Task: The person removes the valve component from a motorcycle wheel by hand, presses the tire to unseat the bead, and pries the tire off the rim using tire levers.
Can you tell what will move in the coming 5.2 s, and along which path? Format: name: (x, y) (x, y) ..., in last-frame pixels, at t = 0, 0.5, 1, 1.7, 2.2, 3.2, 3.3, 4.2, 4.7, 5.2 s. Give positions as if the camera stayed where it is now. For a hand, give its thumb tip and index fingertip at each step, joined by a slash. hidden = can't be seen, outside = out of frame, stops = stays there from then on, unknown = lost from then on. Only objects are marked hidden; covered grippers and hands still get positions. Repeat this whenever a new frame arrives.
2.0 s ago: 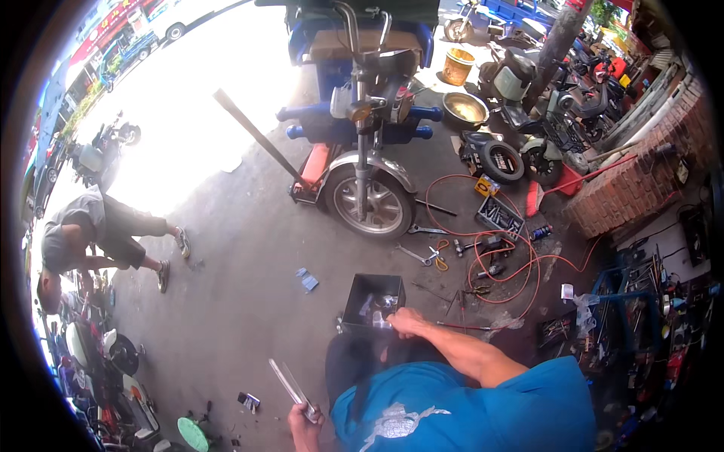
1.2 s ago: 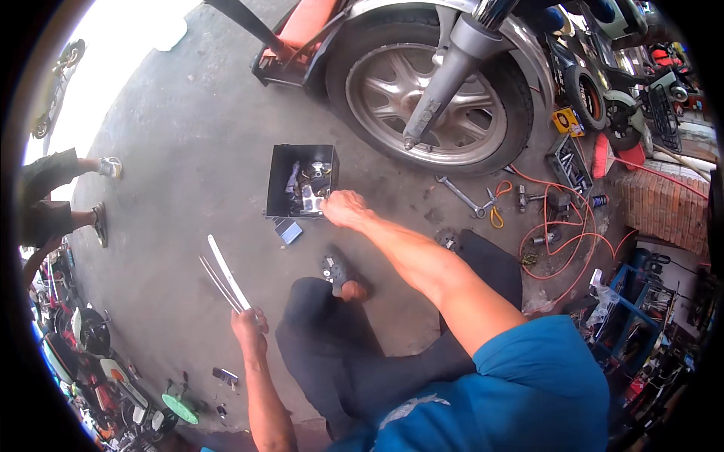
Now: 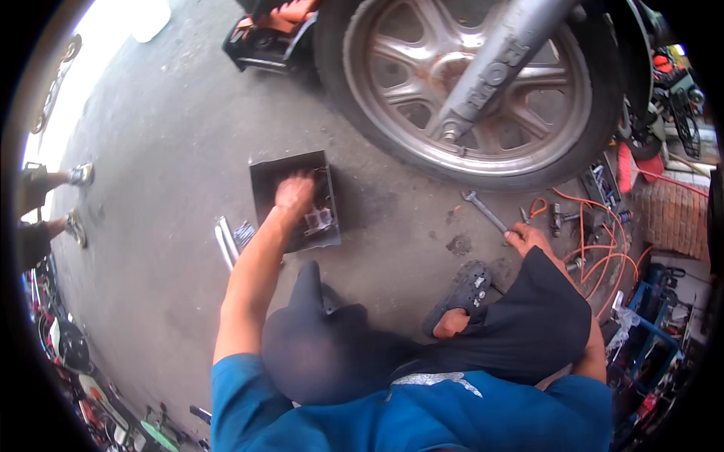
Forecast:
large steel wrench: (489, 214) (495, 210) (528, 206) stops
small metal valve core tool: hidden hidden (294, 193) (459, 125) (459, 127) (464, 136) stops
left hand: (308, 193)/(313, 177) (307, 192)/(306, 175) (296, 197)/(296, 190) (463, 128)/(463, 125) (463, 126)/(463, 122) (465, 133)/(461, 130) (464, 133)/(461, 130) (469, 125)/(464, 127) stops
right hand: (510, 236)/(513, 234) (505, 240)/(505, 239) (529, 178)/(539, 156) (545, 164)/(557, 129) (543, 163)/(558, 126) (544, 161)/(558, 129) (543, 161)/(557, 129) (542, 161)/(556, 130) (538, 160)/(551, 131) (537, 162)/(549, 132)

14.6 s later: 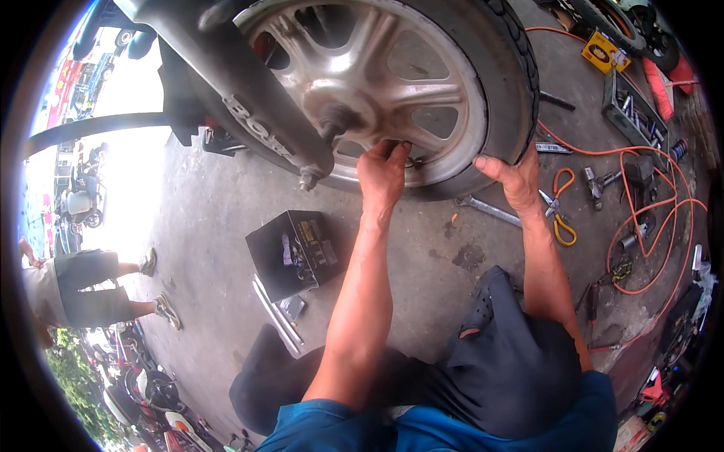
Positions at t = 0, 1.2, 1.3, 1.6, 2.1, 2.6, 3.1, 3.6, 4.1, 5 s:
left hand: (405, 145)/(406, 147) (395, 154)/(401, 147) (395, 153)/(401, 147) (399, 149)/(397, 143) (393, 149)/(396, 147) (396, 152)/(397, 144) (394, 149)/(393, 146) (393, 148)/(396, 151) (396, 150)/(398, 148) (391, 142)/(391, 143)

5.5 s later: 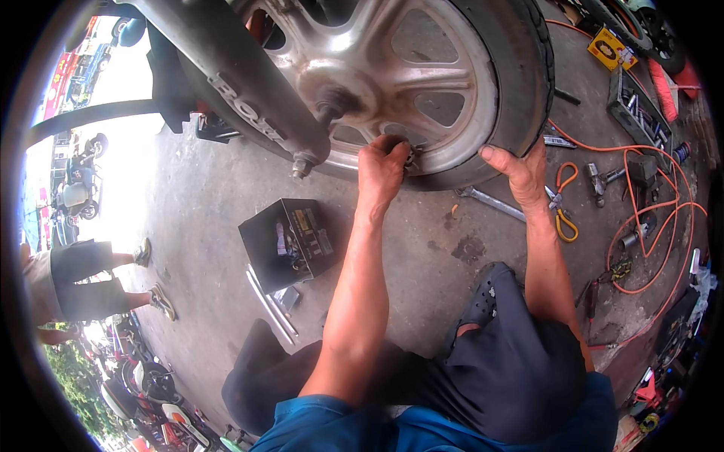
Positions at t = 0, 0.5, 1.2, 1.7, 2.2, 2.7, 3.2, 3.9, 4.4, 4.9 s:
small metal valve core tool: (406, 150) (404, 144) (385, 143) (391, 140) stops
left hand: (405, 144)/(408, 144) (408, 144)/(405, 143) (382, 141)/(387, 136) (388, 137)/(392, 129) (393, 139)/(401, 131) (400, 138)/(404, 132) (396, 139)/(402, 131) (400, 134)/(398, 134) (395, 135)/(400, 133) (392, 136)/(396, 133)

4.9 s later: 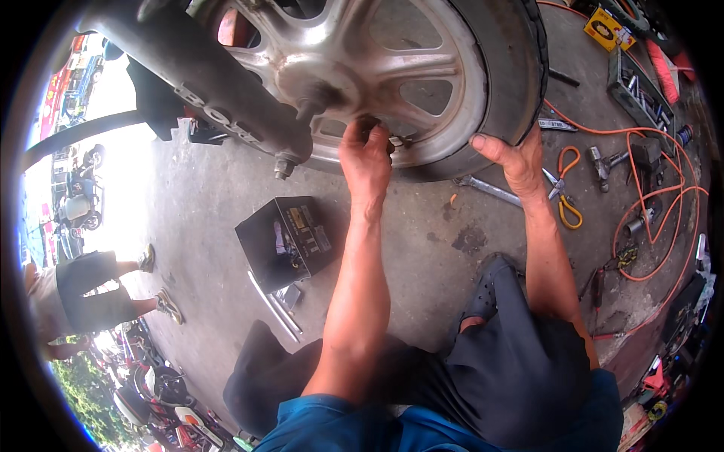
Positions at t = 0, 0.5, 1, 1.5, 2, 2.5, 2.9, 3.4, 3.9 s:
small metal valve core tool: (384, 132) (386, 132) (382, 133) (383, 131) (385, 131) (378, 128) (379, 128) (364, 130) (372, 141)
left hand: (381, 126)/(385, 123) (380, 124)/(383, 124) (383, 128)/(388, 126) (383, 124)/(385, 126) (385, 124)/(385, 120) (376, 126)/(383, 124) (375, 125)/(381, 120) (373, 126)/(379, 124) (356, 143)/(365, 138)

